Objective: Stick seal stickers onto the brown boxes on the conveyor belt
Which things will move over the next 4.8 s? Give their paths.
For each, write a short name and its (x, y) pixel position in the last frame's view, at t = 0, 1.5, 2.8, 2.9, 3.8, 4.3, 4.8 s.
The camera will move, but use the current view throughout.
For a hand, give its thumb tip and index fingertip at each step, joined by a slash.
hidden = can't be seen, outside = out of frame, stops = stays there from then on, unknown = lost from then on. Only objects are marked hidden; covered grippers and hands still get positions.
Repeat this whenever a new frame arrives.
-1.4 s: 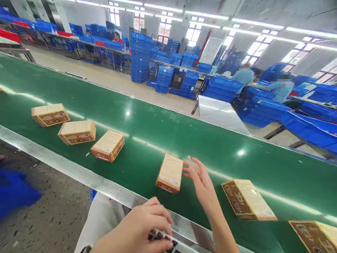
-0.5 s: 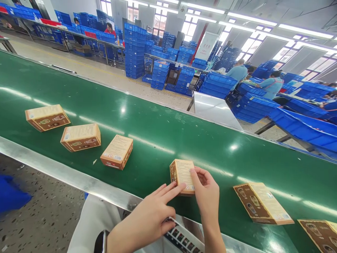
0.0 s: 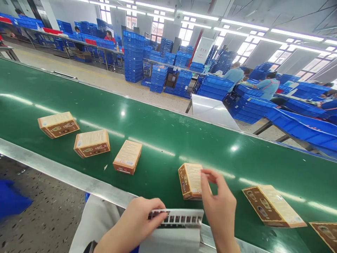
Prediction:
white sheet of seal stickers: (176, 223) (170, 217) (165, 229) (165, 230) (166, 248) (173, 244) (183, 249)
brown and tan box: (127, 157) (160, 169) (316, 227) stops
brown and tan box: (92, 143) (92, 143) (92, 143) (92, 143) (171, 171) (167, 183) (178, 186)
left hand: (163, 213)/(164, 220) (153, 204)/(157, 210) (162, 212)/(166, 221) (162, 212)/(164, 226) (161, 238)/(159, 244) (160, 233)/(164, 237) (172, 235)/(174, 242)
right hand: (202, 176)/(200, 173) (168, 156)/(167, 161) (172, 212)/(170, 221) (172, 212)/(171, 222) (182, 170)/(197, 157) (180, 168)/(178, 165) (189, 177)/(186, 182)

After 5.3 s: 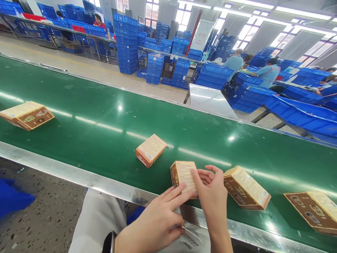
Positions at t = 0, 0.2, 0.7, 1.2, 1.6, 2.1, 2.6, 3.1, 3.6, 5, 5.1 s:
white sheet of seal stickers: (189, 238) (185, 241) (165, 221) (153, 208) (167, 210) (173, 233) (184, 237) (176, 216) (162, 217) (130, 232) (136, 229)
brown and tan box: (184, 179) (192, 182) (212, 191) (212, 191) (212, 191) (212, 191) (212, 191) (212, 191) (212, 191) hidden hidden
brown and tan box: (151, 150) (151, 150) (153, 160) (162, 164) (162, 164) (182, 169) (191, 171) (242, 187) stops
brown and tan box: (27, 115) (27, 115) (27, 115) (27, 115) (27, 115) (27, 115) (27, 115) (27, 115) (27, 115) (124, 146) (124, 148)
left hand: (179, 226)/(180, 235) (177, 237)/(179, 240) (150, 203)/(141, 218) (150, 195)/(153, 207) (150, 194)/(150, 211) (171, 208)/(173, 216) (185, 215)/(186, 224) (158, 189)/(153, 203) (166, 205)/(159, 217) (144, 248)/(149, 247) (145, 236)/(147, 236)
right hand: (193, 168)/(202, 168) (202, 160)/(204, 163) (154, 160)/(160, 142) (160, 194)/(153, 196) (178, 198)/(175, 203) (189, 160)/(187, 164) (201, 162)/(209, 164) (201, 188)/(197, 183) (167, 199)/(162, 198) (136, 143)/(143, 128) (132, 145)/(138, 127)

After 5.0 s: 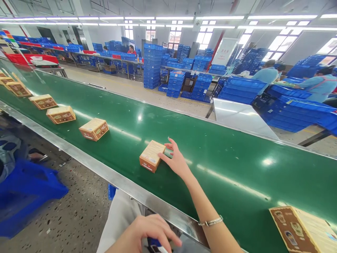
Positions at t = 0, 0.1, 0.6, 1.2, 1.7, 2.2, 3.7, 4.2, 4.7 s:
white sheet of seal stickers: (156, 245) (161, 244) (172, 238) (184, 249) outside (184, 230) outside outside (180, 248)
brown and tan box: (153, 155) (152, 157) (156, 169) (170, 178) (184, 184) outside stops
left hand: outside outside (160, 212)/(161, 219) (180, 228)/(179, 232) (189, 235)/(188, 242) (165, 205)/(161, 215) (184, 236)/(180, 250) (190, 241)/(178, 249) (178, 229)/(170, 244)
right hand: (160, 153)/(167, 139) (156, 154)/(162, 138) (176, 160)/(174, 163) (183, 172)/(185, 177) (195, 175)/(202, 175) (228, 213)/(224, 207) (195, 249)/outside (192, 246)/outside (199, 242)/(193, 231)

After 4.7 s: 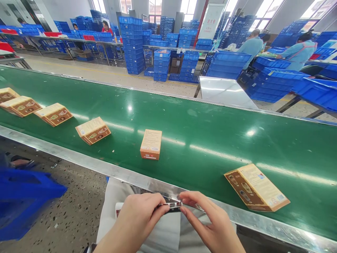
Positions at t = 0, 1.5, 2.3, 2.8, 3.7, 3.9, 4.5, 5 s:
white sheet of seal stickers: (170, 214) (174, 202) (179, 208) (174, 205) (162, 201) (162, 200) (173, 205) (176, 206)
brown and tan box: (151, 144) (181, 151) (290, 191) stops
brown and tan box: (93, 131) (93, 131) (93, 131) (93, 131) (156, 148) (161, 150) (171, 153) (219, 167)
left hand: (168, 200)/(162, 213) (183, 188)/(181, 193) (177, 196)/(178, 203) (169, 203)/(173, 209) (153, 191)/(156, 197) (158, 185)/(161, 192) (171, 193)/(175, 198) (171, 195)/(174, 200)
right hand: (185, 206)/(180, 199) (192, 145)/(191, 150) (219, 161)/(216, 159) (189, 195)/(178, 196) (168, 135)/(168, 135) (172, 139)/(171, 140) (182, 146)/(183, 148) (201, 148)/(201, 149)

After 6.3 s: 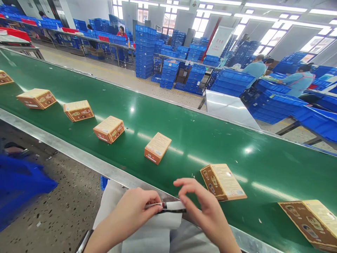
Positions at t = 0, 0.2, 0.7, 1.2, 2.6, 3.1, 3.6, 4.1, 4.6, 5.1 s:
white sheet of seal stickers: (166, 216) (167, 228) (163, 209) (170, 216) (170, 218) (169, 216) (167, 209) (176, 212) (184, 220) (172, 213)
brown and tan box: (158, 148) (158, 148) (170, 152) (179, 155) (242, 181) stops
brown and tan box: (109, 129) (109, 129) (109, 129) (109, 129) (109, 129) (109, 129) (170, 155) (180, 159) (189, 163) (293, 205)
left hand: (160, 207)/(161, 214) (162, 222)/(163, 227) (163, 189)/(164, 195) (172, 198)/(173, 204) (165, 204)/(162, 214) (163, 203)/(160, 212) (163, 195)/(161, 200) (172, 201)/(170, 205) (182, 208)/(180, 212) (171, 202)/(168, 208)
right hand: (182, 192)/(179, 196) (181, 150)/(182, 145) (181, 143)/(179, 144) (187, 150)/(187, 152) (186, 201)/(178, 198) (190, 186)/(187, 186) (175, 153)/(180, 139) (185, 152)/(185, 158) (196, 152)/(202, 153) (181, 200)/(176, 198)

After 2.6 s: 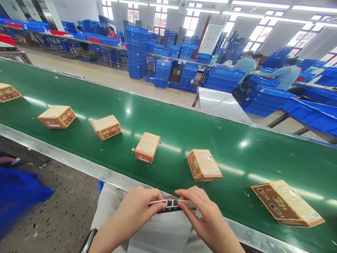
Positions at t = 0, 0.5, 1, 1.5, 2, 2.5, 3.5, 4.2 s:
white sheet of seal stickers: (167, 216) (167, 214) (165, 208) (175, 210) (182, 217) (170, 211) (165, 212) (176, 215)
brown and tan box: (147, 148) (147, 148) (165, 155) (174, 158) (182, 161) (279, 194) stops
brown and tan box: (106, 127) (106, 127) (106, 127) (106, 127) (106, 127) (106, 127) (106, 127) (171, 160)
left hand: (163, 203)/(160, 213) (160, 202)/(158, 212) (160, 195)/(159, 199) (170, 199)/(167, 204) (180, 206)/(178, 210) (168, 201)/(166, 207) (159, 198)/(156, 207) (165, 203)/(165, 205)
right hand: (182, 198)/(175, 196) (186, 183)/(183, 183) (170, 152)/(175, 138) (180, 150)/(180, 156) (190, 150)/(197, 150) (178, 198)/(172, 196) (192, 164)/(190, 164) (183, 149)/(183, 151)

